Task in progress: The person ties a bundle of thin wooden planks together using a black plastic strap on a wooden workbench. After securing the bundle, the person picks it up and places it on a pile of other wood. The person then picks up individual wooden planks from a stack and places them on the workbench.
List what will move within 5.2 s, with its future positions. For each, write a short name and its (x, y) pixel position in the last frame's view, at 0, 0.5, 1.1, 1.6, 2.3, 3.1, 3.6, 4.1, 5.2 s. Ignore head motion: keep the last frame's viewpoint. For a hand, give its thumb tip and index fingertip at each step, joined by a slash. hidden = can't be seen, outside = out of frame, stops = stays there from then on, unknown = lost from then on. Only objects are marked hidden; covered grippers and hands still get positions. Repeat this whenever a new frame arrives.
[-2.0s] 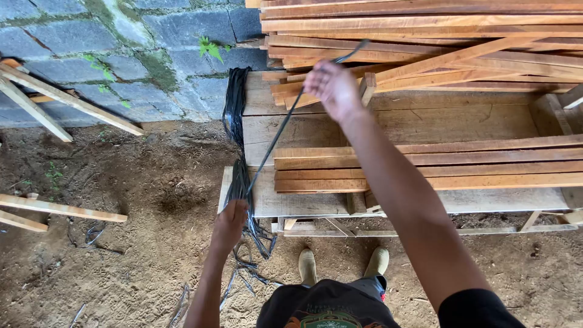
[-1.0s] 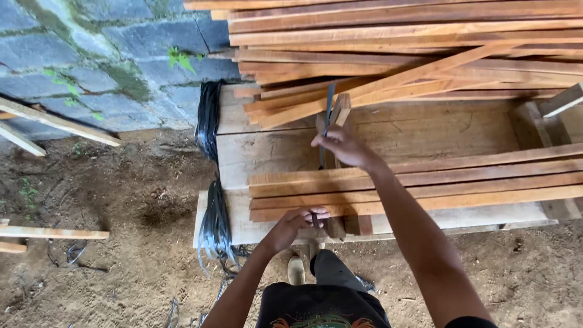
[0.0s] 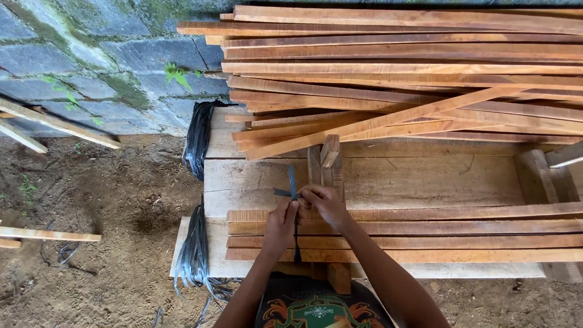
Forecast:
left hand: (294, 201)/(303, 209) (303, 206)/(306, 215) (297, 201)/(301, 209) (277, 214)/(289, 214) (286, 226)/(286, 224) (284, 215)/(287, 210) (296, 212)/(302, 233) (293, 225)/(296, 236) (298, 218)/(303, 214)
right hand: (304, 193)/(297, 191) (309, 192)/(302, 195) (307, 200)/(299, 200) (314, 190)/(307, 197) (284, 187)/(281, 193) (290, 173)/(286, 179) (292, 165)/(294, 176) (275, 179)/(287, 179) (295, 179)/(296, 185)

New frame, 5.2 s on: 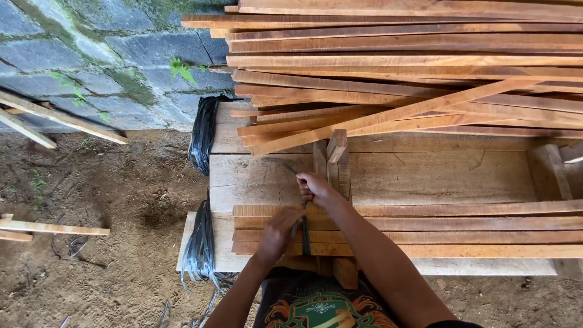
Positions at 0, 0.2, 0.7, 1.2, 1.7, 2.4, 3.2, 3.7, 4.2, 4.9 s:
left hand: (304, 218)/(309, 214) (300, 200)/(307, 210) (293, 202)/(289, 224) (285, 202)/(293, 219) (297, 208)/(301, 221) (294, 201)/(293, 222) (289, 183)/(286, 190) (286, 193)/(286, 197) (291, 191)/(293, 206) (304, 205)/(298, 205)
right hand: (299, 176)/(301, 182) (297, 180)/(305, 185) (286, 177)/(292, 187) (282, 177)/(288, 186) (290, 181)/(295, 191) (288, 176)/(292, 189) (305, 206)/(298, 199) (303, 217)/(299, 209) (305, 218)/(301, 207) (284, 179)/(285, 182)

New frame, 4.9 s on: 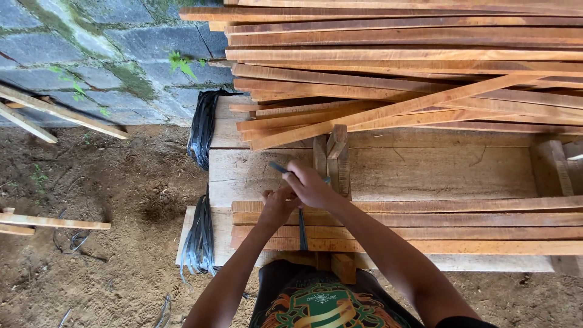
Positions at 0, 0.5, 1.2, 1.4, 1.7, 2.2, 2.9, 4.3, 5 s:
black plastic strap: (302, 226) (302, 221) (302, 221) (301, 221) (299, 221) (303, 225) (303, 223) (297, 218) (303, 213)
left hand: (306, 199)/(299, 199) (302, 194)/(300, 193) (299, 201)/(302, 192) (298, 201)/(300, 193) (296, 198)/(297, 193) (297, 200)/(299, 199) (298, 202)/(297, 201) (295, 203)/(294, 208) (245, 219)/(235, 204)
right hand: (286, 173)/(287, 176) (304, 197)/(299, 189) (306, 198)/(299, 195) (306, 197)/(298, 191) (303, 198)/(298, 193) (303, 197)/(300, 198) (301, 195)/(308, 192) (291, 169)/(284, 160) (261, 191)/(268, 185)

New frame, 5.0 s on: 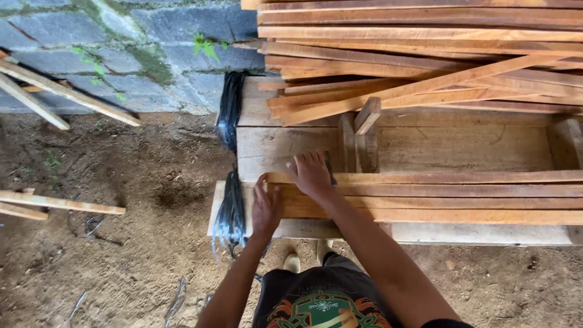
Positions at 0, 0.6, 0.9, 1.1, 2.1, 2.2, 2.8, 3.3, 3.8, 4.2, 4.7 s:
black plastic strap: hidden hidden (229, 210) (228, 206) (308, 191) (349, 191) (518, 190) (522, 159) (575, 162) (566, 168) (568, 172)
bundle of thin wooden planks: (465, 198) (464, 190) (464, 190) (464, 190) (464, 190) (464, 190) (464, 190) (464, 190) (477, 195) (481, 193) (504, 194)
left hand: (275, 190)/(266, 176) (222, 206)/(218, 203) (232, 209)/(224, 212) (230, 205)/(225, 208) (263, 157)/(269, 154) (283, 152)/(289, 151) (462, 169)/(468, 166) (456, 148)/(464, 148) (548, 228)/(563, 174) (545, 222)/(546, 175) (560, 224)/(563, 212)
right hand: (291, 165)/(297, 159) (293, 185)/(297, 167) (293, 188)/(297, 170) (292, 188)/(296, 171) (338, 208)/(343, 226) (388, 213)/(386, 225) (518, 197)/(504, 187) outside (566, 145)/(558, 154) (552, 157)/(544, 160) (556, 164)/(545, 168)

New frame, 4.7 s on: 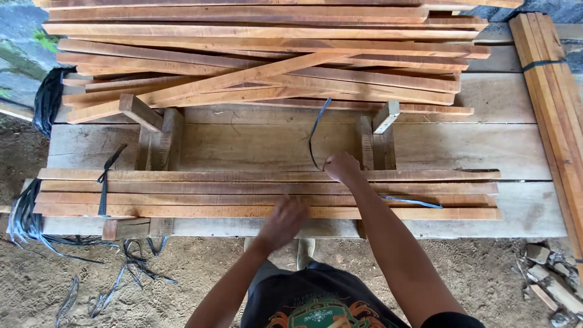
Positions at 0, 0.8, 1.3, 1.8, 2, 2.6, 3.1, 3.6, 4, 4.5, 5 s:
black plastic strap: (339, 173) (347, 169) (338, 229) (341, 178) (347, 176) (342, 186) (346, 184) (338, 193) (338, 191) stops
left hand: (304, 221)/(307, 211) (333, 218)/(334, 220) (330, 245)/(343, 235) (335, 235)/(336, 231) (347, 232)/(350, 235) (340, 168)/(346, 172) (349, 160)/(348, 164) (338, 169)/(341, 174) (335, 163)/(341, 167) (331, 181)/(334, 188) (334, 158)/(335, 159)
right hand: (326, 167)/(326, 170) (333, 160)/(329, 159) (341, 183)/(339, 184) (347, 162)/(342, 163) (344, 156)/(342, 159) (345, 165)/(338, 160) (348, 158)/(344, 155) (354, 171)/(350, 169) (351, 170)/(345, 165) (347, 152)/(349, 157) (329, 154)/(327, 149)

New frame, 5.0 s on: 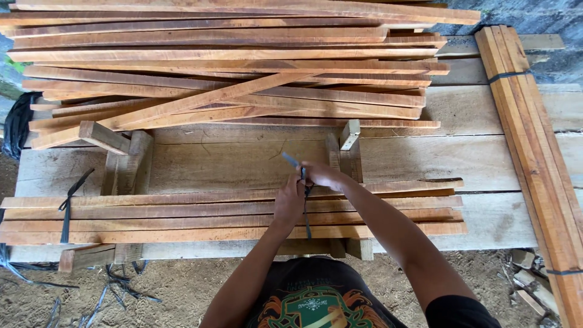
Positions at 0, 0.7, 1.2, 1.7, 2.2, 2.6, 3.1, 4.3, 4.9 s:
left hand: (299, 180)/(301, 180) (295, 181)/(302, 189) (293, 198)/(301, 203) (294, 190)/(304, 191) (292, 193)/(303, 197) (296, 195)/(305, 203) (296, 193)/(308, 195) (292, 168)/(296, 171) (296, 183)/(293, 177)
right hand: (297, 174)/(296, 168) (306, 157)/(303, 162) (292, 152)/(300, 158) (292, 155)/(292, 166) (290, 153)/(290, 163) (290, 163)/(294, 169) (292, 156)/(295, 166) (313, 192)/(310, 193) (314, 205)/(303, 194)

